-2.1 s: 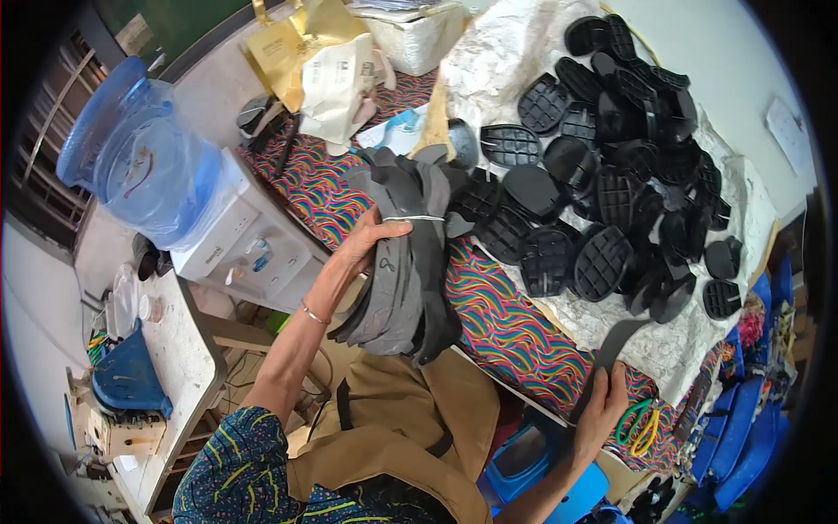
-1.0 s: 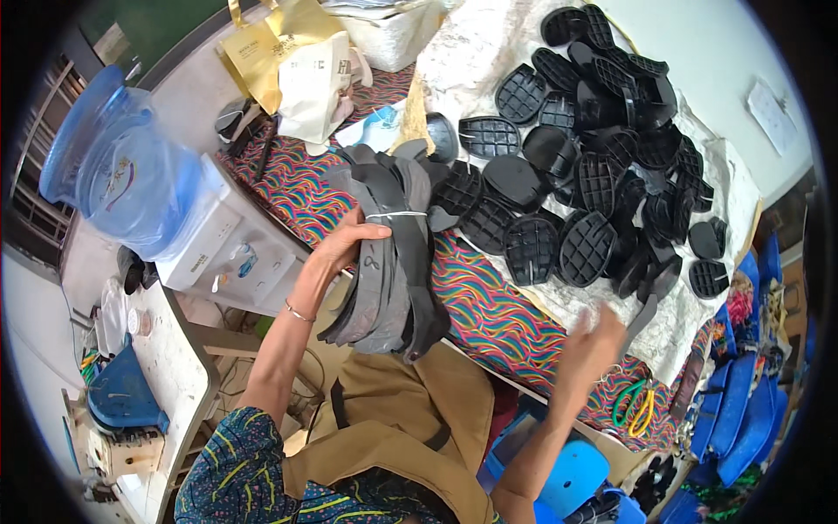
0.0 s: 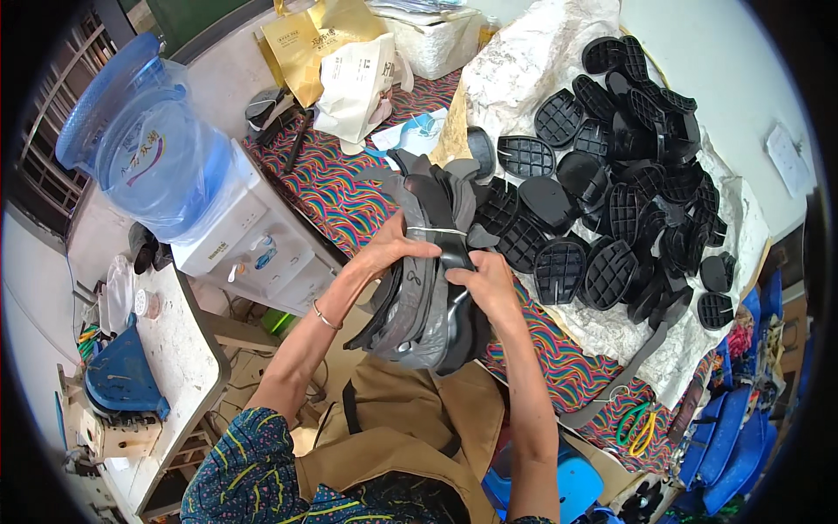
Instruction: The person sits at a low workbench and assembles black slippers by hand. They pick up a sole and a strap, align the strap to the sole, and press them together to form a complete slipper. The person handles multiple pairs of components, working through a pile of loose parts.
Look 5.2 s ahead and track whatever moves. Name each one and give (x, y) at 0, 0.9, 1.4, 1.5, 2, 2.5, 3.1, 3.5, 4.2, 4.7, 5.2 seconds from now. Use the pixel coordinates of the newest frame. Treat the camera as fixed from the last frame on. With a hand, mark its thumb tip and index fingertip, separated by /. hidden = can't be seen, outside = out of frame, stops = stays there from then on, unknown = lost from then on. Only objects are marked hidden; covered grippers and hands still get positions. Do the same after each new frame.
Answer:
tied bundle of grey and black straps: (429, 266) (425, 263) (421, 261) (423, 260) (413, 261) (411, 258) (386, 250) (349, 175) (351, 156) (370, 156) (370, 156)
small stack of glossy black straps: (456, 282) (452, 298) (466, 316) (474, 331) (681, 401) (631, 391) (628, 398) (642, 406) (665, 426) (640, 401) (661, 410)
curved grey-black strap: (634, 365) (634, 365) (634, 365) (634, 365) (634, 365) (634, 365) (634, 365) (634, 365) (634, 365) (634, 365) (613, 361)
left hand: (437, 252)/(431, 210) (428, 250)/(416, 216) (428, 252)/(419, 214) (432, 248)/(422, 213) (422, 242)/(414, 224) (420, 239)/(410, 222) (391, 242)/(399, 210) (358, 154)/(362, 132) (362, 136)/(347, 117) (611, 355)/(614, 346) (624, 354)/(620, 337)
right hand: (451, 274)/(458, 275) (455, 316)/(472, 296) (457, 317)/(462, 297) (470, 343)/(474, 321) (665, 406)/(676, 398) (628, 378)/(646, 373) (632, 389)/(646, 380) (641, 397)/(649, 392) (662, 420)/(676, 412) (638, 394)/(656, 385) (663, 397)/(683, 393)

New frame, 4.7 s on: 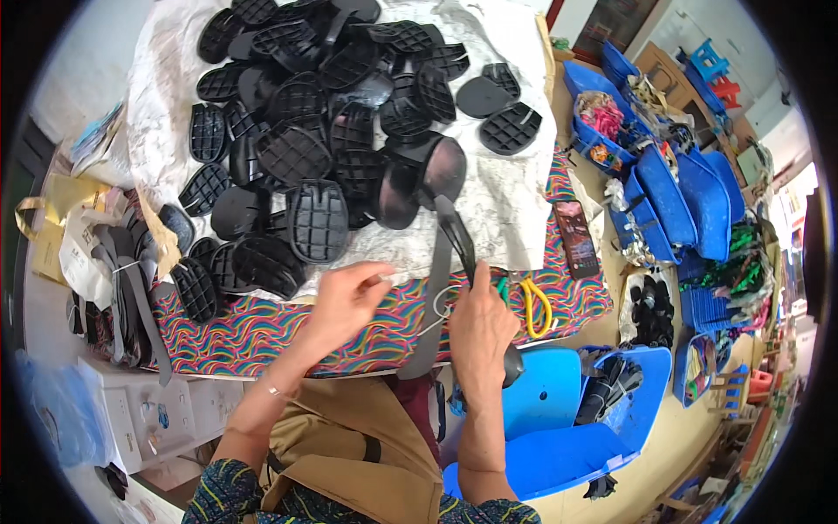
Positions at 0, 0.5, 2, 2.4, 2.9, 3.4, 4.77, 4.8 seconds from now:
small stack of glossy black straps: (479, 295) (523, 280) (456, 303) stops
curved grey-black strap: (437, 288) (416, 281) (478, 366) (426, 369) (307, 347) (348, 346) (410, 315) (417, 315)
left hand: (389, 288)/(388, 275) (432, 259)/(416, 247) (407, 406)/(425, 403) (352, 386)/(388, 371) (293, 397)/(300, 387) (287, 445)/(282, 423) (372, 426)/(383, 418) (372, 413)/(384, 402)
right hand: (469, 291)/(485, 265) (511, 267)/(535, 242) (529, 327)/(520, 308) (480, 332)/(466, 301) (334, 298)/(326, 271) (367, 293)/(355, 262) (429, 285)/(410, 280) (429, 287)/(409, 286)

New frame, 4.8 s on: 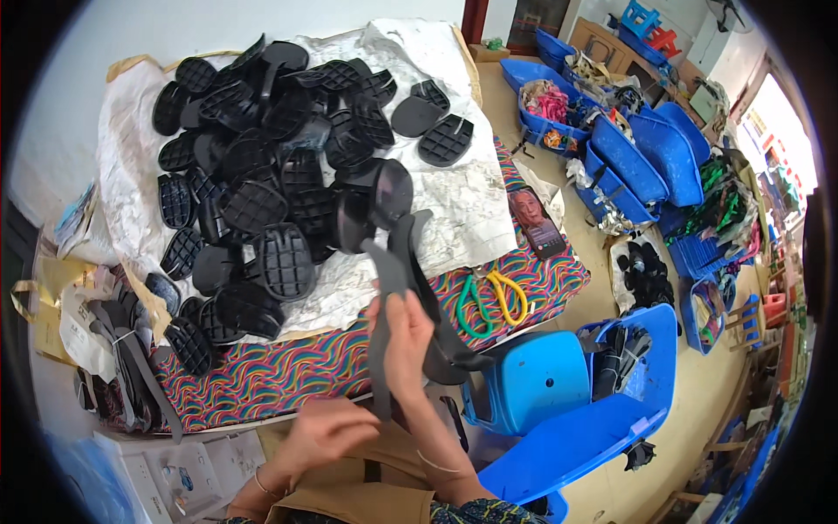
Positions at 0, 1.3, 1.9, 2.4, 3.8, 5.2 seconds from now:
curved grey-black strap: (385, 325) (347, 351) (349, 358) (354, 355) hidden (313, 370)
curved grey-black strap: hidden hidden hidden hidden (416, 288) (389, 296)
left hand: (369, 429)/(377, 416) (336, 332)/(336, 318) (340, 332)/(339, 321) (345, 323)/(346, 318) (395, 236)/(389, 218) (174, 340)/(151, 332)
right hand: (393, 298)/(376, 301) (343, 328)/(345, 323) (348, 326)/(348, 322) (351, 322)/(357, 319) (609, 433)/(604, 411) (316, 374)/(305, 370)

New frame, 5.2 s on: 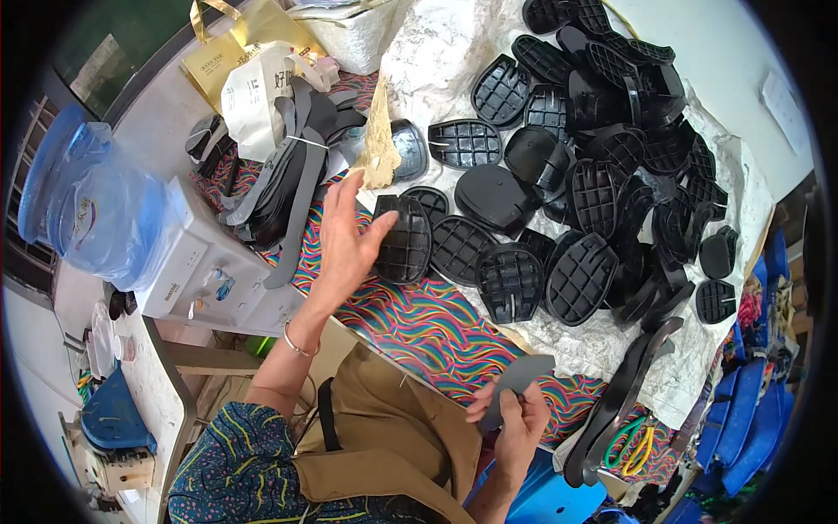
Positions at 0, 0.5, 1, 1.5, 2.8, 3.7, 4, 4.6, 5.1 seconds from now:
curved grey-black strap: (508, 386) (523, 379) (536, 389) (534, 389) (533, 408) (531, 386) (527, 398) (538, 402) (536, 401)
black grid-patterned heel sole: (402, 240) (419, 300) (489, 390) (495, 391) (518, 371) (511, 364) (497, 380) (509, 373) (513, 371)
left hand: (388, 213)/(368, 179) (427, 288)/(416, 255) (502, 375)/(514, 355) (509, 379)/(520, 364) (530, 353)/(535, 342) (518, 349)/(511, 326) (503, 360)/(509, 334) (516, 354)/(521, 338) (519, 350)/(522, 342)
right hand: (507, 391)/(500, 378) (539, 358)/(531, 350) (538, 394)/(534, 381) (532, 391)/(533, 371) (512, 429)/(517, 409) (527, 398)/(515, 391) (514, 429)/(520, 408) (533, 426)/(536, 410) (524, 426)/(521, 411)

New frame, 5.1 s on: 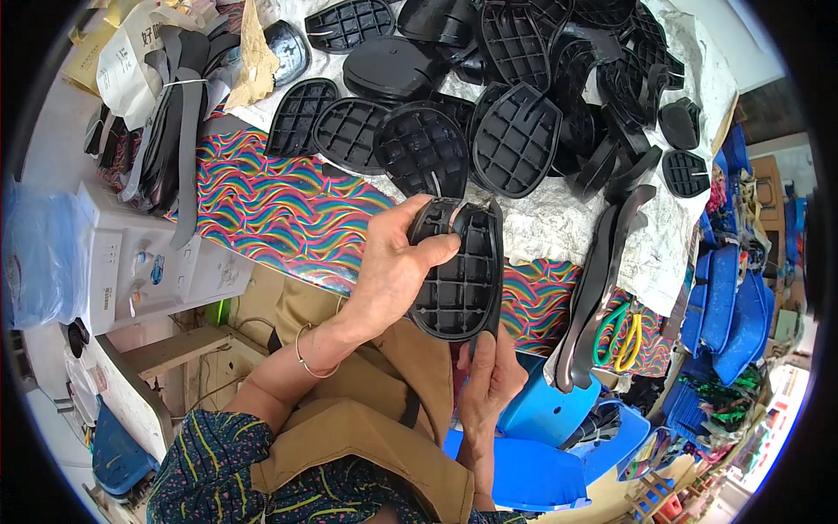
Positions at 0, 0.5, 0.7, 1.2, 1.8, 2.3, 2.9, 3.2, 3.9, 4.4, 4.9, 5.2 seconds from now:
curved grey-black strap: (495, 301) (503, 273) (417, 274) (435, 321) (476, 354) (479, 342) (488, 300) (498, 298) (520, 273) (523, 248) (523, 250) (517, 248)
black grid-patterned heel sole: (453, 269) (450, 289) (402, 315) (414, 325) (402, 350) (420, 355) (450, 329) (455, 328) (510, 320) (491, 302) stops
left hand: (454, 240)/(456, 229) (419, 314)/(421, 250) (330, 267)/(356, 263) (412, 347)/(452, 276) (390, 344)/(478, 301) (426, 339)/(449, 307) (459, 310)/(465, 257) (471, 301)/(471, 249) (515, 300)/(529, 263) (516, 279)/(530, 235) (521, 285)/(527, 236) (511, 280)/(508, 232)
right hand: (487, 334)/(480, 316) (502, 307)/(505, 280) (473, 319)/(482, 283) (449, 350)/(459, 297) (531, 352)/(528, 356) (511, 363)/(519, 352) (487, 353)/(489, 350) (491, 347)/(493, 340) (502, 344)/(500, 320) (487, 359)/(502, 334) (474, 368)/(493, 335) (499, 371)/(501, 327)

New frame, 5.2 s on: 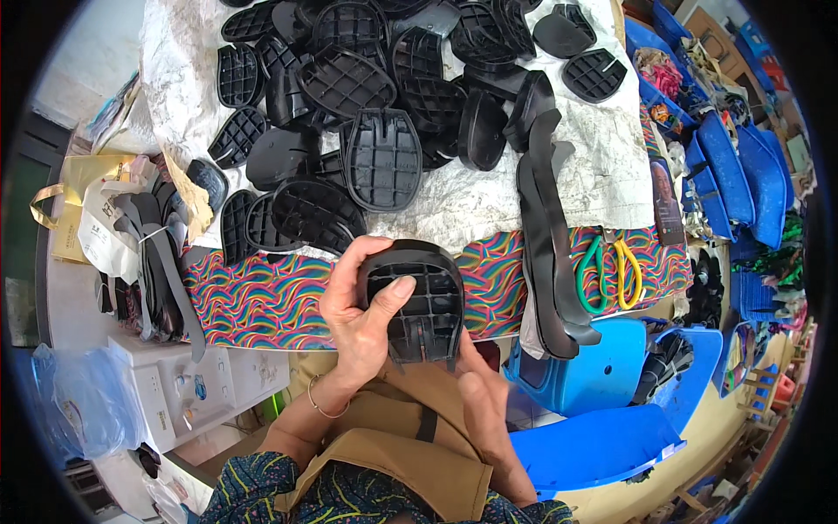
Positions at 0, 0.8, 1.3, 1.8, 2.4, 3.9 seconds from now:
curved grey-black strap: (416, 250) (422, 267) (438, 265) (472, 232) (470, 240) (386, 315)
black grid-patterned heel sole: (415, 307) (415, 317) (429, 319) (486, 294) (476, 300) (378, 361)
left hand: (411, 282)/(389, 243) (409, 293)/(386, 253) (440, 306)/(426, 236) (400, 273)/(442, 247) (433, 306)/(432, 275) (399, 346)/(416, 282)
right hand: (462, 365)/(458, 323) (450, 323)/(463, 293) (464, 308)/(473, 285) (534, 276)/(513, 293) (523, 290)/(508, 277) (420, 316)/(410, 297)

